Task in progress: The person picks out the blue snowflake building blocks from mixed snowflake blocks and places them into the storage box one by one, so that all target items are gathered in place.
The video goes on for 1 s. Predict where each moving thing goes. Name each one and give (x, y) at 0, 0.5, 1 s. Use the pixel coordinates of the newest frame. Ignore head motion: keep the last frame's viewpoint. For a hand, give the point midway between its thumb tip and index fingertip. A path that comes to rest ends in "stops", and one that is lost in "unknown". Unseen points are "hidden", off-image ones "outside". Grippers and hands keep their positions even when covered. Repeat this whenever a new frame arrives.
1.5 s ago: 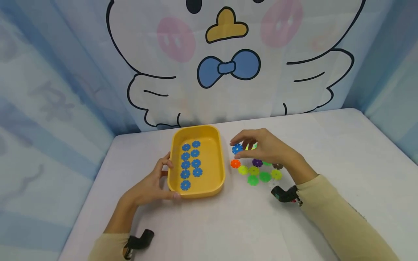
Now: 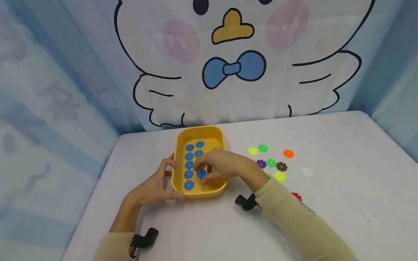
blue snowflake block: (202, 175) (202, 181) (201, 185)

